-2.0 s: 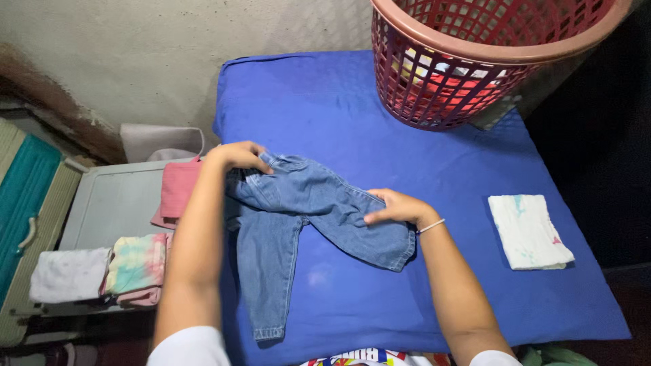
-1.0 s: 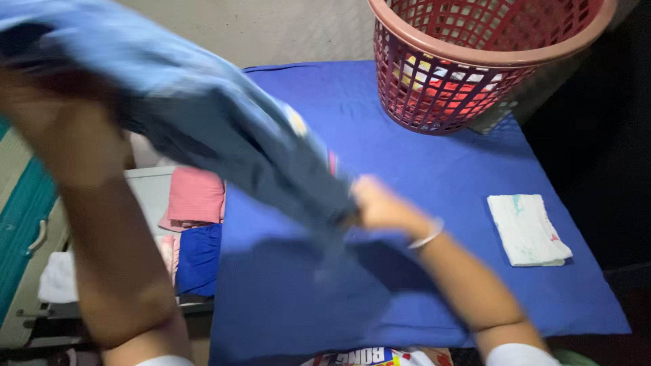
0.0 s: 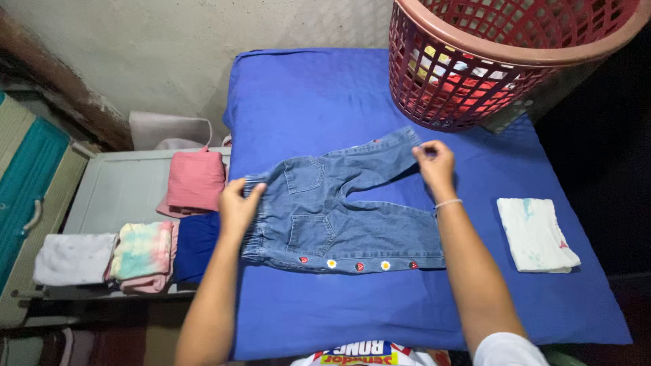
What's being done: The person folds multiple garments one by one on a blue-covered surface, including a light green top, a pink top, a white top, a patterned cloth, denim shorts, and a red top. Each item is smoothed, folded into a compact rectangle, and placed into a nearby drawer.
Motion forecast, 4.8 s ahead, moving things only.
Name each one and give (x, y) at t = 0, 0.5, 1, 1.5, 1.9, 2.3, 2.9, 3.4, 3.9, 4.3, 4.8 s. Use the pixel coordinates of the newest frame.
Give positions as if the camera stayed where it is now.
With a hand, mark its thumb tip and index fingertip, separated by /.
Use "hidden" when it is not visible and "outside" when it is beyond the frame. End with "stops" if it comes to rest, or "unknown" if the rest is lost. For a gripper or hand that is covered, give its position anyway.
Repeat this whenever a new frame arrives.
small blue denim jeans: (328, 211) (329, 210) (332, 200) (318, 209) (320, 209) (334, 183) (323, 171) (318, 171) (323, 181) (323, 182) (331, 182)
left hand: (262, 186)/(254, 183) (262, 190)/(255, 186) (239, 203)/(237, 184) (240, 200)/(230, 169) (242, 269)/(248, 238) (238, 183)/(235, 172) (254, 163)/(236, 159) (260, 165)/(236, 161) (258, 168)/(234, 156) (250, 173)/(225, 156) (322, 179)/(321, 157)
right hand: (414, 151)/(421, 151) (412, 166)/(424, 161) (488, 134)/(494, 137) (432, 160)/(443, 136) (419, 290)/(403, 263) (441, 161)/(445, 157) (389, 166)/(389, 167) (330, 198)/(342, 185) (337, 228)/(332, 205) (350, 229)/(341, 203) (405, 173)/(412, 176)

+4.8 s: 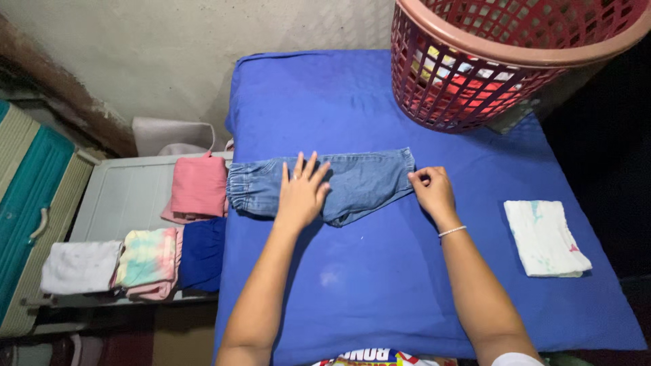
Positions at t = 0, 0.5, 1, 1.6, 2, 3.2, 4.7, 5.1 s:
small blue denim jeans: (334, 186) (334, 185) (319, 178) (324, 184) (310, 191) (285, 189) (304, 189) (305, 200)
left hand: (325, 183)/(323, 161) (330, 185)/(319, 162) (351, 241)/(359, 204) (398, 192)/(393, 167) (354, 154)/(363, 151) (322, 168)/(317, 142) (291, 166)/(289, 162) (328, 174)/(324, 157)
right hand: (409, 175)/(416, 178) (423, 170)/(430, 175) (368, 175)/(367, 154) (406, 163)/(416, 159) (383, 168)/(386, 147) (333, 198)/(330, 169) (312, 221)/(306, 192) (316, 245)/(294, 213)

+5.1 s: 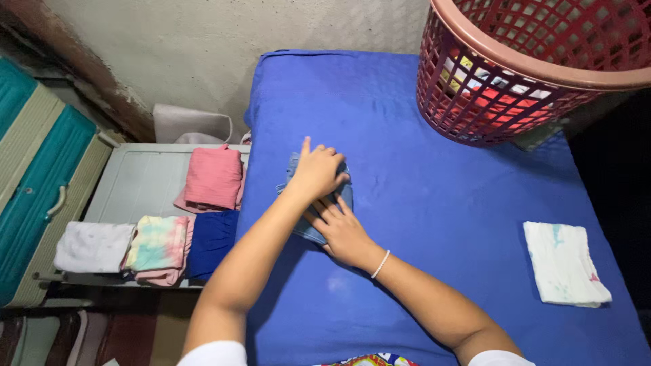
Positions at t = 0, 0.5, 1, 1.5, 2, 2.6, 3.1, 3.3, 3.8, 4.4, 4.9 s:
small blue denim jeans: (317, 199) (319, 196) (309, 192) (316, 203) (323, 190) (321, 193) (322, 193) (323, 193) (329, 196) (326, 189) (318, 197)
left hand: (342, 175)/(339, 157) (341, 166)/(332, 158) (295, 151)/(296, 147) (304, 207)/(281, 182) (353, 240)/(368, 222) (315, 233)/(298, 186) (298, 187)/(290, 174) (298, 174)/(284, 164) (295, 209)/(318, 190) (315, 226)/(334, 209) (315, 227)/(334, 212)
right hand: (324, 245)/(306, 211) (322, 240)/(295, 213) (310, 244)/(298, 210) (322, 178)/(324, 152) (383, 172)/(379, 162) (333, 231)/(318, 199) (343, 211)/(337, 193) (340, 209)/(335, 202) (354, 223)/(345, 188) (353, 171)/(347, 157) (307, 184)/(304, 164)

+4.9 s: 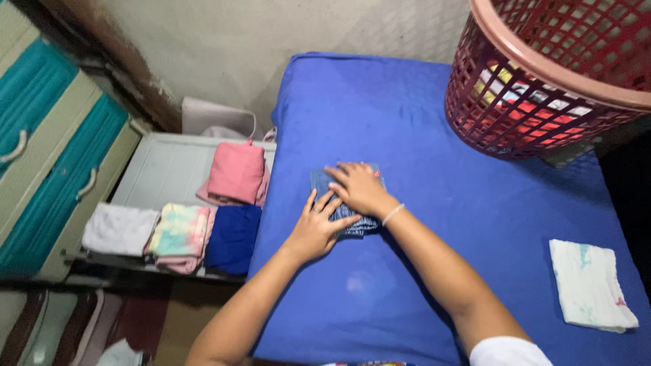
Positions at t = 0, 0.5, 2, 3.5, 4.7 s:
small blue denim jeans: (344, 201) (358, 215) (168, 165) (174, 187) (174, 187)
left hand: (337, 231)/(358, 217) (323, 249)/(328, 223) (156, 171)/(156, 171) (374, 198)/(370, 176) (388, 209)/(388, 189)
right hand: (332, 188)/(330, 168) (353, 200)/(340, 184) (344, 212)/(343, 210) (380, 190)/(378, 183) (555, 62)/(551, 52)

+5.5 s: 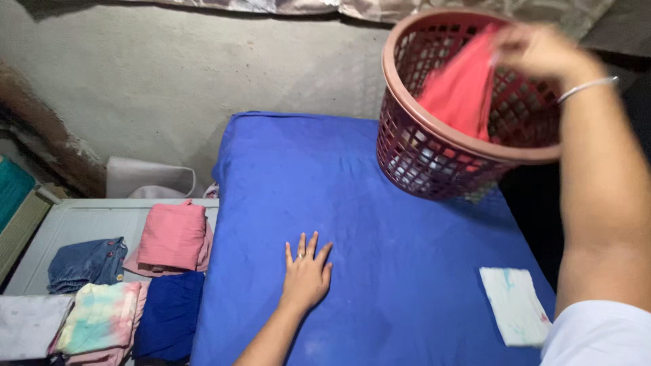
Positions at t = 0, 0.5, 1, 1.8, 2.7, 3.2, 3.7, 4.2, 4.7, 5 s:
red sleeveless top: (463, 91) (409, 162) (339, 254) (332, 209) (326, 287) (322, 284) (315, 279) (323, 277) (319, 271) (331, 208)
left hand: (329, 265)/(329, 243) (308, 233)/(316, 220) (343, 261)/(347, 252) (207, 224)/(219, 213) (262, 233)/(252, 230) (245, 230)/(233, 233) (241, 227)/(231, 229) (244, 237)/(231, 241) (226, 222)/(229, 218) (214, 211)/(212, 207)

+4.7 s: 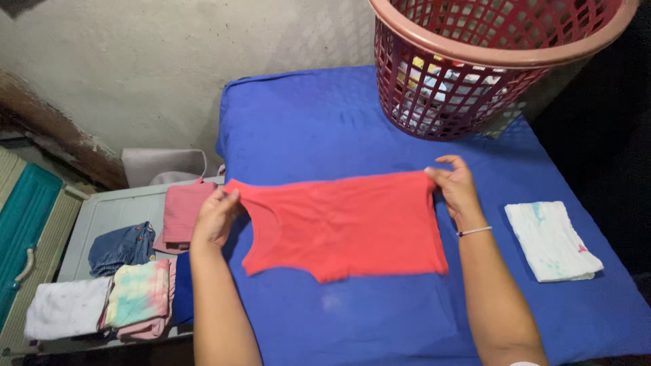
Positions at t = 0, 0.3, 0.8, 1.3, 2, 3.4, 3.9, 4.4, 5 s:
red sleeveless top: (343, 226) (343, 161) (348, 216) (344, 220) (343, 225) (349, 215) (348, 229) (341, 222) (341, 216)
left hand: (236, 190)/(239, 185) (218, 179)/(216, 176) (247, 257)/(240, 249) (247, 266)/(239, 258) (349, 219)/(348, 197) (262, 197)/(259, 195) (260, 215)/(248, 213) (250, 197)/(240, 209) (349, 212)/(342, 186)
right hand: (429, 170)/(436, 160) (468, 151)/(478, 147) (443, 239)/(454, 232) (432, 242)/(437, 231) (372, 244)/(371, 207) (430, 173)/(428, 167) (435, 194)/(435, 190) (415, 186)/(422, 185) (342, 215)/(348, 185)

